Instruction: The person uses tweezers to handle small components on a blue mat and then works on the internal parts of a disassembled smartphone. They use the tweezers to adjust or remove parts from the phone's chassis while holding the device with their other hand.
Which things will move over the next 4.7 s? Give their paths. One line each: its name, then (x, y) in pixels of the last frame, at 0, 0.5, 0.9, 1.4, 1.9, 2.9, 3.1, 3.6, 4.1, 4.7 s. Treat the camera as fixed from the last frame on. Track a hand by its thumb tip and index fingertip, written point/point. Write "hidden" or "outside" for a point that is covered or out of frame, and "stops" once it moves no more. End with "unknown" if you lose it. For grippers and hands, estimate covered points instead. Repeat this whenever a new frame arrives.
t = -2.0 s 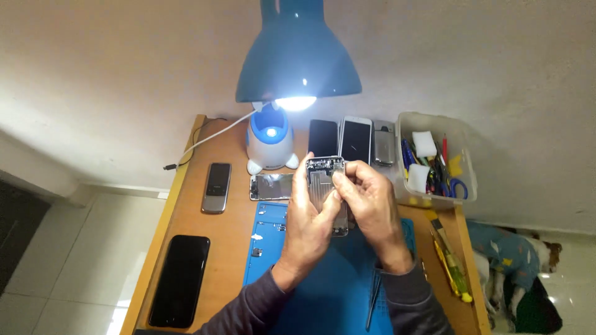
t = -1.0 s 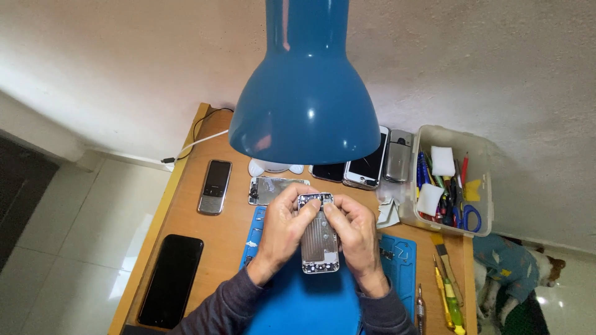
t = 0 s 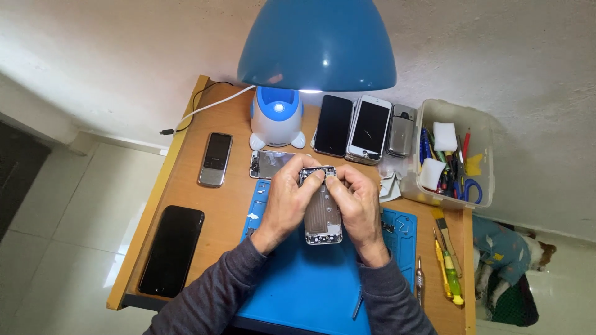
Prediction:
left hand: (321, 171)/(322, 168) (322, 174)/(324, 172) (325, 177)/(325, 177) (329, 179)/(329, 179) (323, 175)/(327, 173) stops
right hand: (329, 178)/(323, 187) (331, 177)/(326, 186) (333, 178)/(331, 175) (335, 181)/(334, 181) (337, 176)/(331, 176) stops

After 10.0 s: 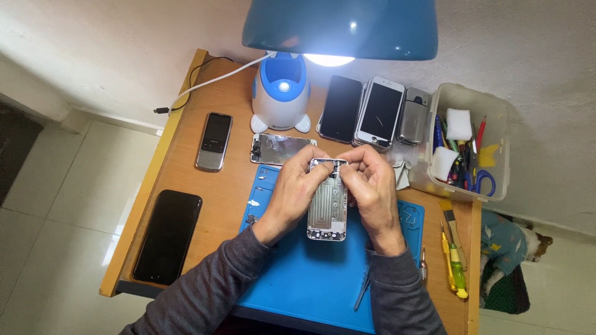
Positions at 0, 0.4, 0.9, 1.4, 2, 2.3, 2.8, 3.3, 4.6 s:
silver smartphone chassis: (328, 199) (333, 194) (333, 194) (335, 191) (334, 192) (335, 191) (337, 190) (338, 192) (338, 187)
metal tweezers: (364, 287) (364, 287) (364, 287) (364, 287) (364, 287) (364, 287) (364, 287) (364, 287) (441, 247)
right hand: (343, 166)/(337, 161) (350, 163)/(345, 156) (351, 162)/(346, 157) (354, 162)/(350, 153) (354, 160)/(350, 152) (354, 161)/(350, 152) (363, 155)/(359, 146) (376, 287)/(366, 269) (412, 234)/(406, 222)

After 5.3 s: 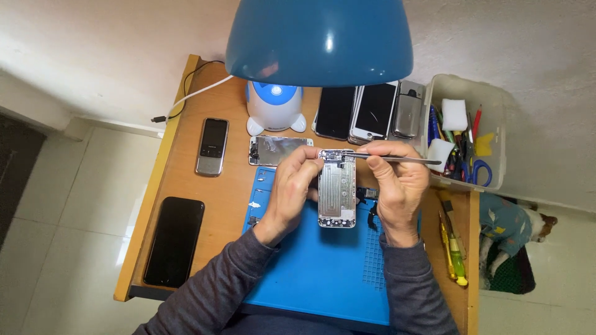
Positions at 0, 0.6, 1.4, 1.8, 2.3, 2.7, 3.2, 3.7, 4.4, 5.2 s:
metal tweezers: (390, 158) (382, 159) (379, 160) (378, 160) (377, 161) (379, 160) (379, 161) (377, 161) (378, 160) (380, 156)
right hand: (371, 152)/(370, 151) (364, 156)/(368, 155) (361, 157)/(367, 154) (361, 157)/(367, 154) (356, 160)/(363, 159) (359, 157)/(366, 157) (358, 157)/(365, 157) (357, 159)/(363, 158) (359, 158)/(366, 156) (368, 153)/(372, 152)

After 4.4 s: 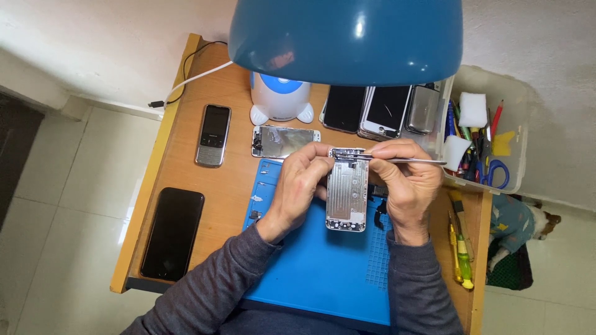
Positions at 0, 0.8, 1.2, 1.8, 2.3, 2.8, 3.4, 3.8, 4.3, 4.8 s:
silver smartphone chassis: (347, 190) (348, 191) (347, 191) (349, 192) (349, 192) (347, 191) (343, 194) (336, 195) (342, 194) (344, 187)
metal tweezers: (392, 159) (394, 155) (393, 154) (395, 153) (396, 155) (402, 156) (395, 158) (399, 159) (406, 158) (411, 155)
right hand: (370, 155)/(378, 152) (379, 149)/(384, 148) (377, 150)/(382, 148) (376, 149)/(383, 146) (377, 150)/(386, 147) (382, 151)/(390, 149) (376, 153)/(384, 151) (379, 155)/(388, 154) (388, 152)/(396, 151) (394, 149)/(402, 149)

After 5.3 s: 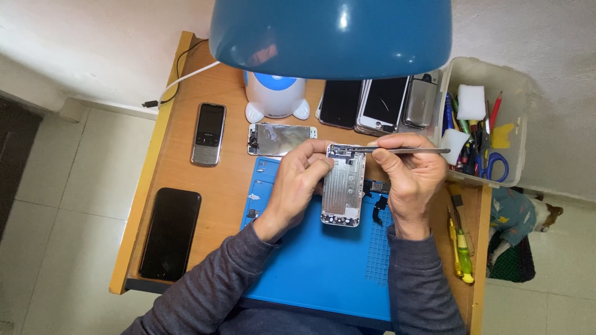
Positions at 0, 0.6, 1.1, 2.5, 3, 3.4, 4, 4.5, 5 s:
silver smartphone chassis: (343, 185) (344, 188) (344, 188) (341, 188) (336, 191) (337, 191) (336, 188) (332, 187) (332, 179)
metal tweezers: (396, 151) (390, 150) (390, 153) (386, 154) (386, 155) (389, 154) (396, 154) (412, 152) (410, 152)
left hand: (329, 161)/(337, 148) (330, 162)/(341, 151) (331, 162)/(341, 151) (327, 162)/(337, 154) (323, 158)/(333, 156) (325, 158)/(336, 155) (325, 161)/(334, 155) (327, 155)/(330, 150) (326, 152)/(325, 145)
right hand: (379, 146)/(387, 143) (370, 147)/(379, 144) (373, 149)/(382, 147) (366, 149)/(373, 148) (365, 152)/(372, 149) (370, 151)/(377, 149) (376, 149)/(384, 148) (391, 146)/(400, 145) (388, 148)/(399, 147)

